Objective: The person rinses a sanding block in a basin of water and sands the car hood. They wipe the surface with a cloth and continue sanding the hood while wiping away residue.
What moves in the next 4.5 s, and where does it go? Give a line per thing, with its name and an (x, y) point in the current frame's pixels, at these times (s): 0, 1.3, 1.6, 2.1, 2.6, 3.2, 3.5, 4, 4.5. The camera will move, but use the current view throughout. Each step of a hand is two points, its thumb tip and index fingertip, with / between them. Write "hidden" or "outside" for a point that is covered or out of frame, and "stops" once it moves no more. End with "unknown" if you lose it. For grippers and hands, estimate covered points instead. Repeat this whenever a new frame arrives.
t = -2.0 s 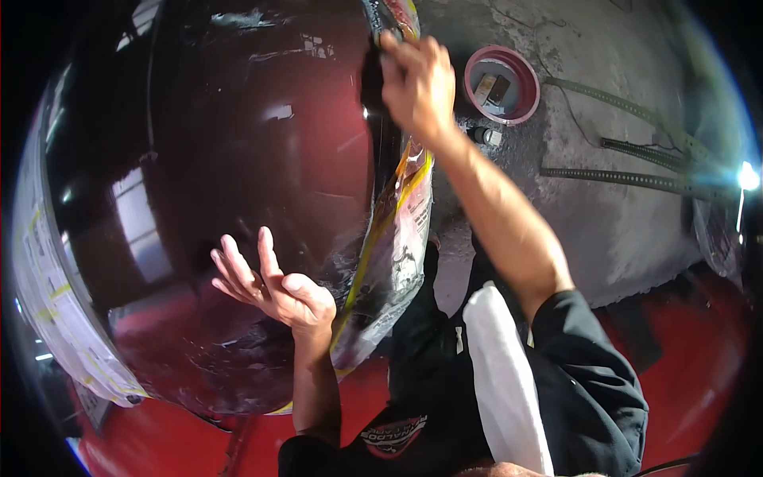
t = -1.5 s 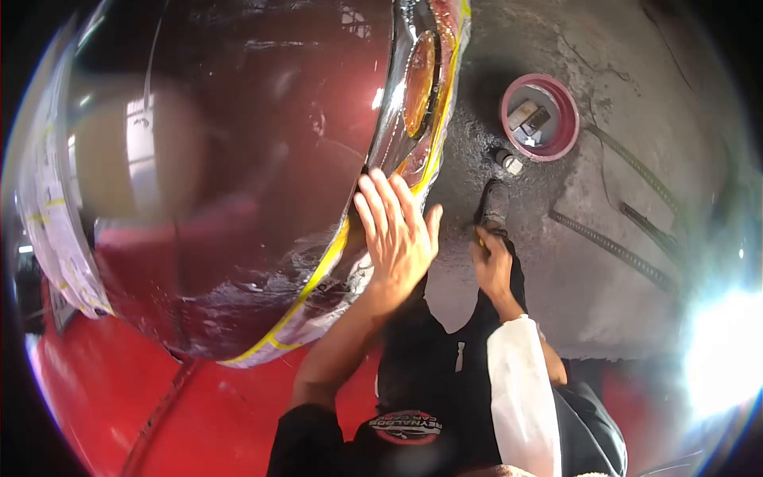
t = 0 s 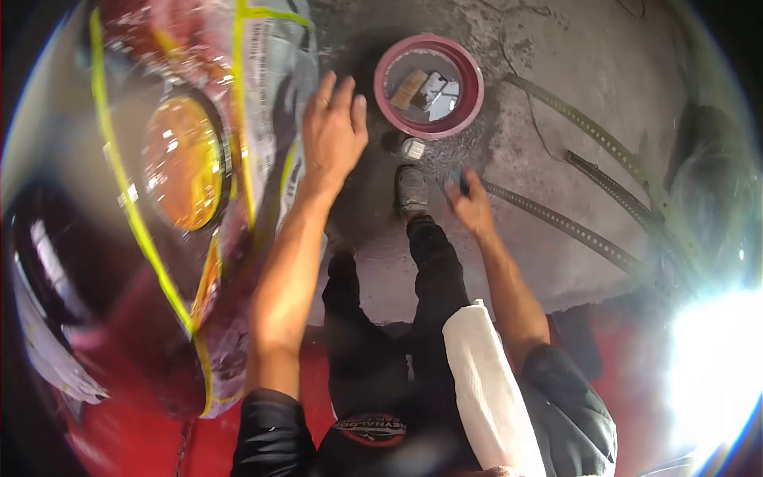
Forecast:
grey sandpaper with yellow backing: (463, 182) (440, 99) (432, 96) (427, 89) (423, 94) (427, 98) (426, 92) (439, 84) (437, 103)
dark rectangular sanding block: hidden hidden (405, 82) (439, 101) (429, 102) (431, 112) (434, 108) (443, 81) (438, 107)
left hand: (361, 96)/(350, 77) (427, 91)/(419, 91) (418, 92)/(407, 92) (417, 93)/(421, 101) (411, 90)/(422, 84) (429, 103)/(426, 80) (428, 98)/(425, 88) (414, 89)/(398, 86) (427, 97)/(416, 98)
right hand: (447, 179)/(459, 169) (445, 105)/(452, 92) (431, 98)/(439, 90) (443, 92)/(442, 86) (426, 102)/(444, 80) (420, 103)/(423, 98) (425, 95)/(421, 93) (432, 88)/(440, 79) (432, 88)/(439, 86)

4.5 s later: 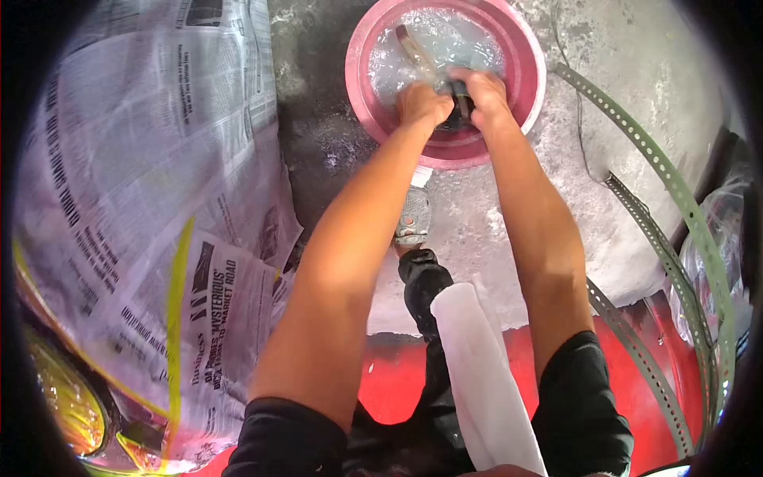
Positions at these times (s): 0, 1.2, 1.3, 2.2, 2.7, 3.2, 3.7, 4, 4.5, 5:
grey sandpaper with yellow backing: (458, 98) (458, 93) (450, 99) outside outside outside (119, 462) (128, 472) (120, 461) (105, 451)
dark rectangular sanding block: (460, 105) (475, 116) (466, 120) outside outside outside (119, 462) (130, 473) (120, 461) (106, 451)
left hand: (443, 89)/(425, 87) (433, 80)/(429, 80) (426, 80)/(430, 87) outside (150, 462)/(146, 463) (149, 465)/(148, 467) (155, 464)/(149, 465) (132, 457)/(130, 456) (129, 451)/(126, 451) (129, 452)/(126, 452)
right hand: (453, 73)/(463, 70) (470, 70)/(456, 84) (450, 84)/(445, 80) outside/(158, 471) outside outside (120, 461)/(118, 463) (131, 468)/(129, 470) (119, 457)/(117, 459) (108, 449)/(107, 452)

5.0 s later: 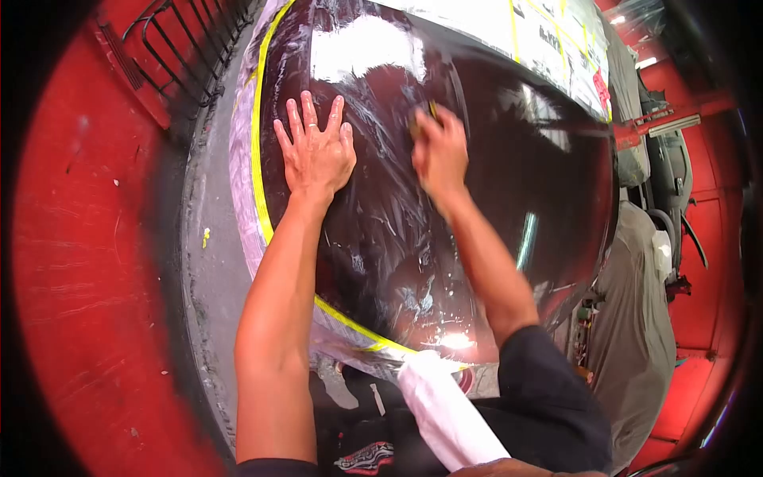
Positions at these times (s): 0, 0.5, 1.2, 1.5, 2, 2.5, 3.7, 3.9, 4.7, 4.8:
grey sandpaper with yellow backing: (424, 118) (409, 80) (444, 205) (425, 95) (406, 16) (488, 53) (507, 51) (424, 26) (476, 36) (424, 15)
dark rectangular sanding block: (424, 120) (409, 83) (447, 207) (427, 97) (405, 17) (488, 55) (508, 52) (424, 28) (476, 37) (424, 16)
right hand: (421, 136)/(417, 113) (406, 93)/(403, 73) (445, 219)/(445, 196) (426, 106)/(425, 88) (406, 23)/(406, 14) (482, 54)/(485, 52) (507, 49)/(507, 50) (445, 27)/(446, 26) (476, 35)/(476, 36) (416, 15)/(423, 16)

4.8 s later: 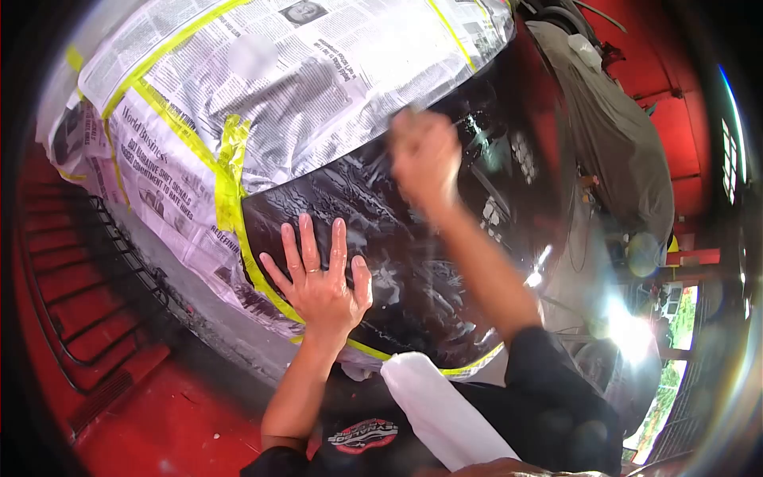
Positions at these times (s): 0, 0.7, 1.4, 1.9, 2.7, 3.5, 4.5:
grey sandpaper with yellow backing: (405, 120) (384, 154) (483, 77) (493, 67) (485, 85) (482, 116) (460, 98)
dark rectangular sanding block: (407, 123) (388, 156) (484, 78) (493, 68) (486, 86) (482, 118) (460, 100)
left hand: (352, 255)/(337, 216) (354, 257)/(341, 220) (354, 260)/(338, 225) (350, 263)/(335, 226) (355, 258)/(343, 220) (356, 254)/(356, 222) (355, 258)/(357, 228)
right hand: (400, 131)/(399, 119) (405, 148)/(394, 129) (477, 81)/(480, 72) (490, 69)/(490, 60) (484, 87)/(479, 86) (470, 122)/(471, 112) (449, 99)/(448, 91)

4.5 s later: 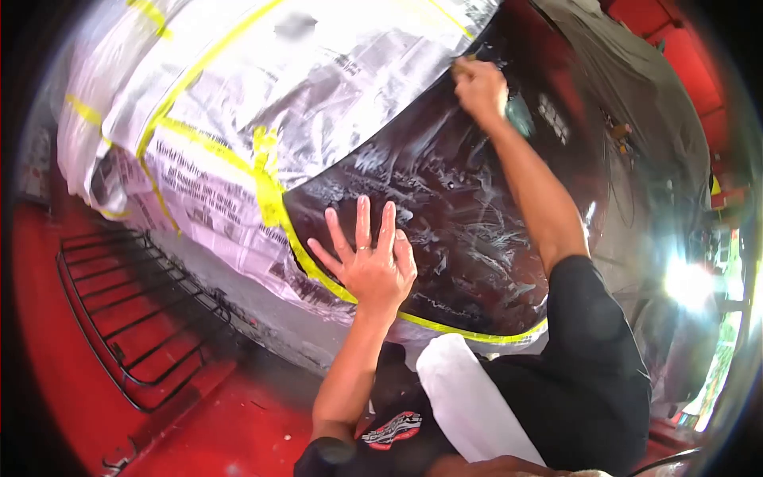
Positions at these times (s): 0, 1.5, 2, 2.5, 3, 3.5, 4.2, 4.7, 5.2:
grey sandpaper with yellow backing: (463, 67) (480, 33) (489, 28) (487, 37) (495, 44) (486, 50) (586, 325) (591, 377) (594, 327)
dark rectangular sanding block: (464, 68) (481, 34) (490, 30) (487, 38) (496, 45) (486, 52) (586, 328) (589, 381) (593, 331)
left hand: (395, 231)/(391, 203) (392, 212)/(378, 177) (385, 214)/(370, 180) (388, 214)/(371, 180) (383, 210)/(368, 168) (385, 200)/(377, 171) (427, 202)/(395, 169) (581, 254)/(574, 244) (667, 180)/(660, 172)
right hand: (453, 70)/(450, 63) (479, 31)/(477, 27) (489, 26)/(486, 21) (491, 39)/(485, 29) (495, 54)/(491, 48) (483, 56)/(481, 50) (583, 330)/(588, 318) (594, 375)/(589, 373) (596, 320)/(594, 317)

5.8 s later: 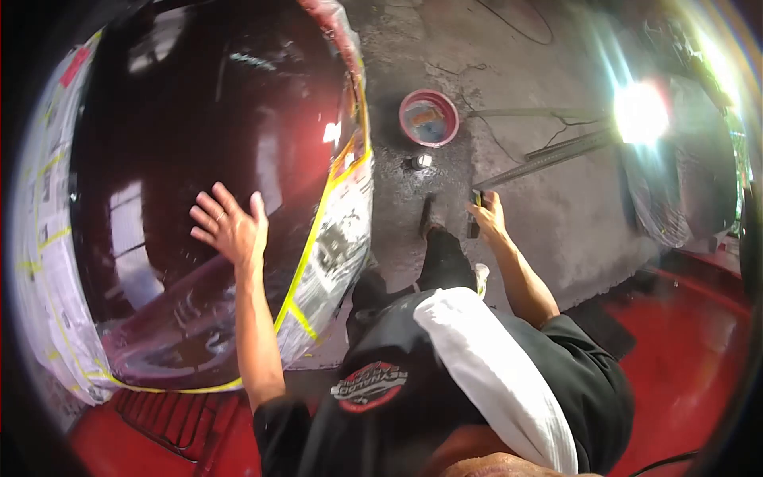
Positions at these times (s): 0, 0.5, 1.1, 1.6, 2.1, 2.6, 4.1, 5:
grey sandpaper with yellow backing: (478, 200) (434, 130) (443, 123) (482, 99) (464, 101) hidden (108, 321) (117, 323)
dark rectangular sanding block: (475, 213) (436, 130) (449, 128) (480, 101) (469, 105) hidden (109, 321) (118, 323)
dark blue cloth: hidden hidden (429, 120) (458, 92) (443, 91) (461, 90) (128, 351) (127, 360)
left hand: (253, 194)/(215, 182) (235, 184)/(206, 184) (241, 187)/(210, 181) (432, 111)/(437, 115) (438, 80)/(441, 89) (465, 65)/(463, 74) (131, 340)/(121, 362) (127, 346)/(120, 366)
right hand: (466, 200)/(480, 191) (431, 135)/(436, 130) (438, 123)/(436, 124) (485, 107)/(473, 98) (464, 98)/(452, 97) (461, 99)/(455, 100) (107, 315)/(102, 323) (117, 313)/(113, 330)

